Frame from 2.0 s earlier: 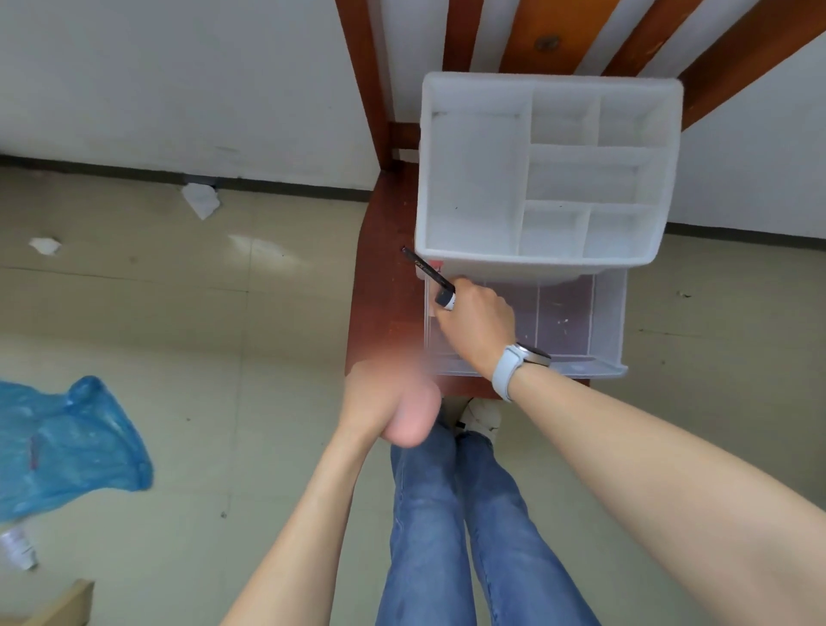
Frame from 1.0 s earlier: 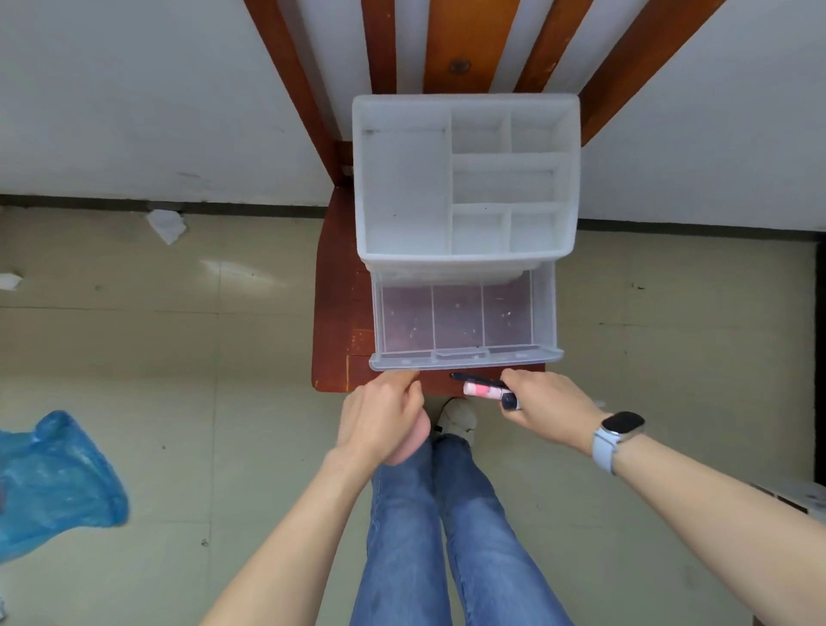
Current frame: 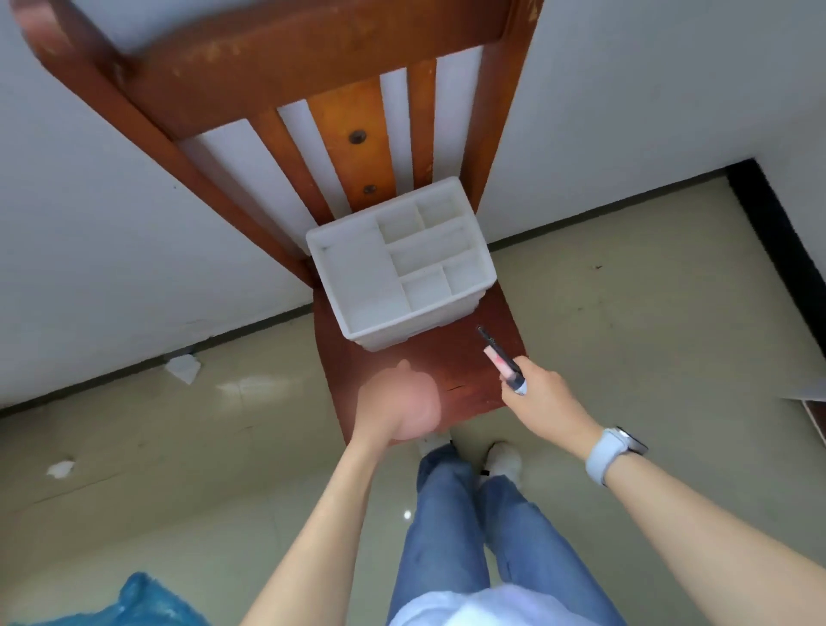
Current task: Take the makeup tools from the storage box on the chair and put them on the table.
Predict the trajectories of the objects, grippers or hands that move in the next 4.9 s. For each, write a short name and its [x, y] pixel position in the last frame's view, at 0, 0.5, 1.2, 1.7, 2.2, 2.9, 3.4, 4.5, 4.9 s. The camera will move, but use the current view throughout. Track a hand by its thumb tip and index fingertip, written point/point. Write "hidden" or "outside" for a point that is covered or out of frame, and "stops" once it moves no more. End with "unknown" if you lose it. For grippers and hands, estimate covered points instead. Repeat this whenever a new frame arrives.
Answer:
pink cushion compact: [417, 404] outside outside hidden hidden hidden hidden hidden hidden
long black makeup pencil: [503, 356] outside outside hidden hidden hidden hidden hidden hidden
slim pink patterned tube: [498, 363] outside outside hidden hidden hidden hidden hidden hidden
small white bottle with black cap: [519, 383] outside outside hidden hidden hidden hidden hidden hidden
left hand: [406, 362]/[420, 381] outside outside unknown
right hand: [505, 382]/[509, 382] outside outside unknown

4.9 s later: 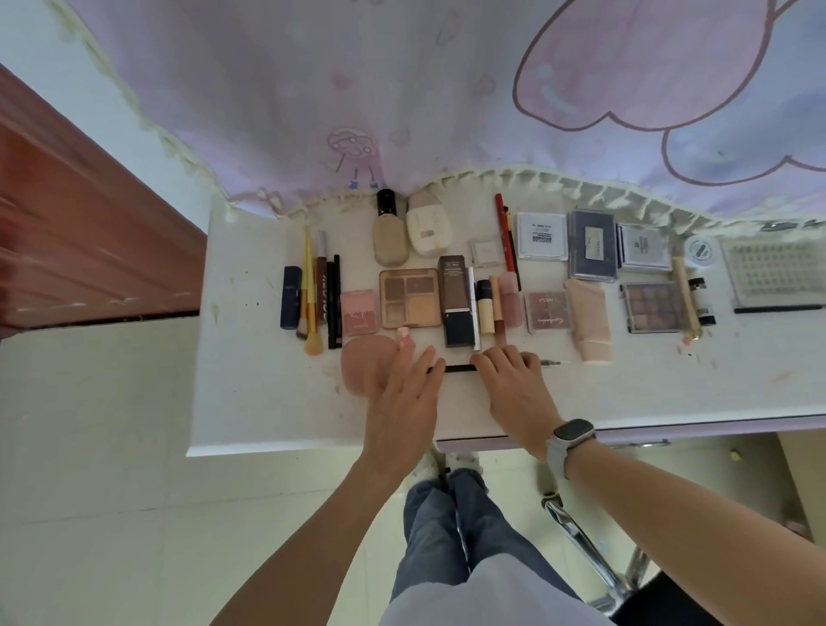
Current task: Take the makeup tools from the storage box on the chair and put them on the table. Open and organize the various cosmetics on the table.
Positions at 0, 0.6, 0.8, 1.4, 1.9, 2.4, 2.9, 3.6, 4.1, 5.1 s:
pink cushion compact: [368, 364] [368, 364] [368, 364] [368, 364] [374, 364] [371, 375] [333, 385] [300, 372] [218, 395] [268, 308]
small white bottle with black cap: [499, 376] [554, 365] [562, 356] [573, 367] [581, 377] [581, 377] [581, 377] [581, 377] [581, 377] hidden
left hand: [425, 400]/[433, 364] [420, 401]/[442, 367] [422, 397]/[441, 372] [408, 392]/[387, 356] [397, 389]/[351, 342] [393, 402]/[359, 351] [307, 374]/[336, 359] [261, 346]/[300, 339] [133, 378]/[257, 354] [211, 314]/[263, 303]
right hand: [501, 387]/[477, 361] [560, 383]/[548, 342] [569, 382]/[555, 359] [541, 382]/[531, 358] [479, 410]/[455, 375] [483, 417]/[458, 381] [446, 396]/[428, 371] [328, 378]/[301, 352] [258, 405]/[215, 378] [258, 248]/[273, 261]

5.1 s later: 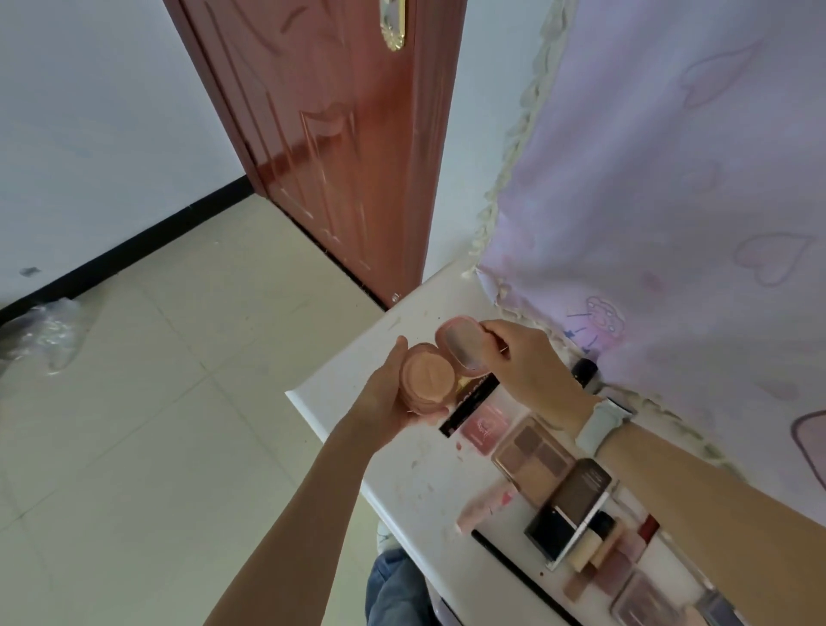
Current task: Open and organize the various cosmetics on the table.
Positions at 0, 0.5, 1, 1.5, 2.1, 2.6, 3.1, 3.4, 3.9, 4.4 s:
pink cushion compact: [440, 368] [456, 301] [471, 295] stops
navy lipstick: [452, 366] [452, 366] [452, 366] [452, 366] [437, 368] [436, 389] [452, 392] [432, 375] [427, 325] [471, 331]
navy lipstick cap: hidden hidden hidden hidden hidden hidden [475, 394] [496, 372] [487, 332] [501, 346]
left hand: [406, 336]/[439, 360] [445, 313]/[423, 304] [462, 319]/[462, 303] [413, 336]/[412, 313] [395, 377]/[392, 348] [427, 388]/[434, 378] [451, 398]/[451, 384] [421, 380]/[422, 372] [428, 338]/[428, 334] [470, 343]/[464, 335]
right hand: [481, 331]/[477, 345] [489, 261]/[492, 285] [500, 268]/[495, 268] [469, 343]/[459, 335] [441, 364]/[444, 352] [440, 401]/[437, 389] [457, 401]/[453, 386] [478, 382]/[468, 357] [479, 337]/[474, 318] [495, 350]/[491, 332]

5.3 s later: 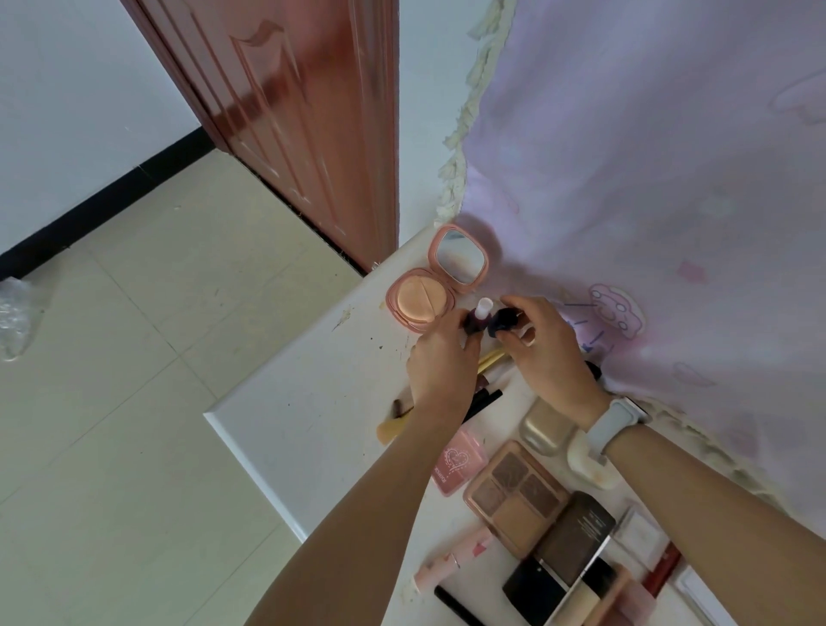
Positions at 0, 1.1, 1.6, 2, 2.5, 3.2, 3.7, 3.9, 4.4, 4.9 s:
yellow brush with dark bristles: hidden [434, 385] [384, 389] [340, 384] [332, 377] stops
yellow brush with golden bristles: [396, 425] [396, 425] [396, 425] [408, 402] [349, 403] stops
thin yellow brush: hidden hidden [405, 440] [405, 440] [405, 440] [383, 439] [341, 418] [389, 399] [375, 394] [375, 394]
brown lip gloss tube: [480, 383] [480, 383] [480, 383] [480, 383] [480, 383] [480, 383] [480, 383] [480, 383] [480, 383] [421, 413]
left hand: [478, 322]/[471, 322] [426, 385]/[426, 368] [364, 398]/[371, 385] [325, 402]/[326, 390] [301, 389]/[297, 373] [344, 444]/[308, 393] [344, 442]/[298, 391] [341, 439]/[295, 391] [363, 466]/[364, 424] [356, 466]/[351, 423]
right hand: [499, 329]/[497, 301] [483, 416]/[469, 393] [463, 413]/[451, 393] [419, 387]/[405, 381] [373, 404]/[353, 402] [415, 395]/[426, 397] [377, 391]/[386, 393] [407, 363]/[409, 346] [417, 367]/[408, 366] [469, 386]/[450, 376]

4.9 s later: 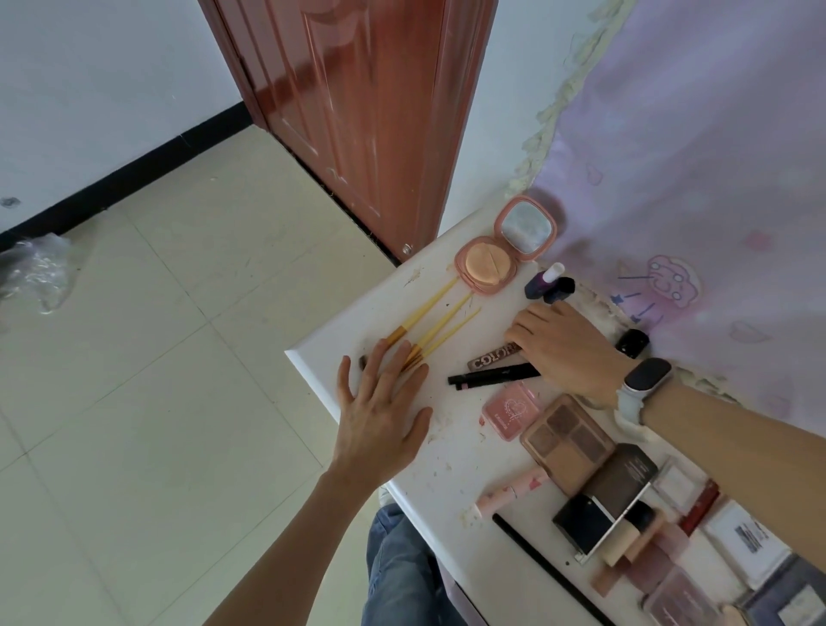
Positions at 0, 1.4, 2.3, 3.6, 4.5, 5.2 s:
brown lip gloss tube: [496, 356] [596, 451] [615, 436] [574, 441] [640, 328] [555, 306]
lip gloss wand with silver handle: hidden [497, 420] [516, 418] [489, 421] [453, 306] [512, 296]
left hand: [427, 403]/[419, 369] [502, 429]/[491, 443] [534, 431]/[545, 444] [518, 437]/[515, 425] [467, 326]/[462, 326] [521, 304]/[519, 291]
right hand: [528, 344]/[509, 335] [612, 409]/[597, 413] [612, 397]/[612, 401] [578, 418]/[552, 405] [594, 332]/[596, 329] [540, 315]/[535, 310]

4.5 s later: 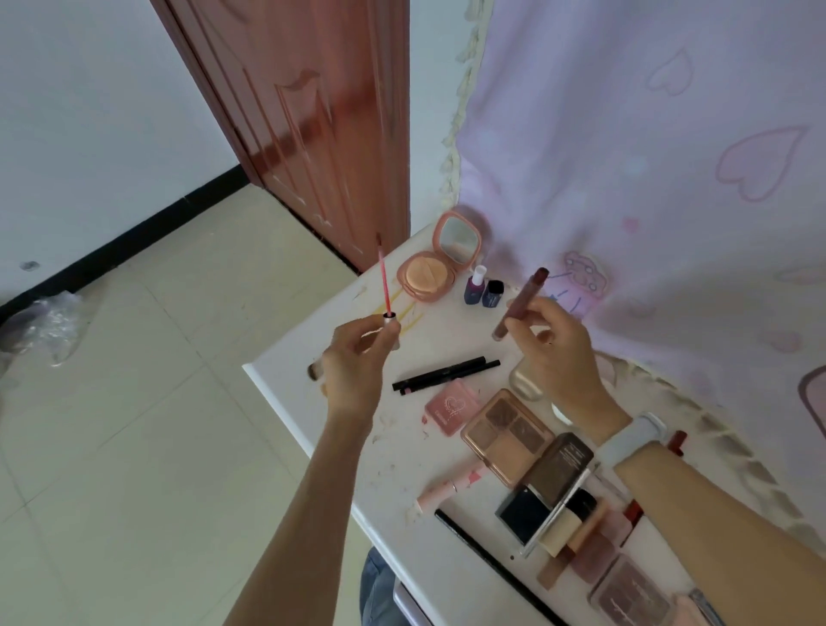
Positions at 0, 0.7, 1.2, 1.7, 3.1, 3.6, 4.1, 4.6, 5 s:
brown lip gloss tube: [520, 303] [476, 306] [482, 302] stops
lip gloss wand with silver handle: [388, 311] [456, 300] [459, 300] [459, 299] [463, 301] [459, 305] [459, 306] [456, 305] [442, 294]
left hand: [392, 324]/[391, 326] [456, 307]/[455, 296] [456, 306]/[455, 296] [457, 311]/[455, 293] [457, 312]/[460, 298] [453, 314]/[454, 302] [457, 317]/[455, 301] [459, 319]/[456, 301] [443, 312]/[435, 317]
right hand: [505, 320]/[500, 314] [472, 315]/[469, 312] [478, 311]/[475, 305] [475, 311]/[476, 302] [476, 314]/[470, 312] stops

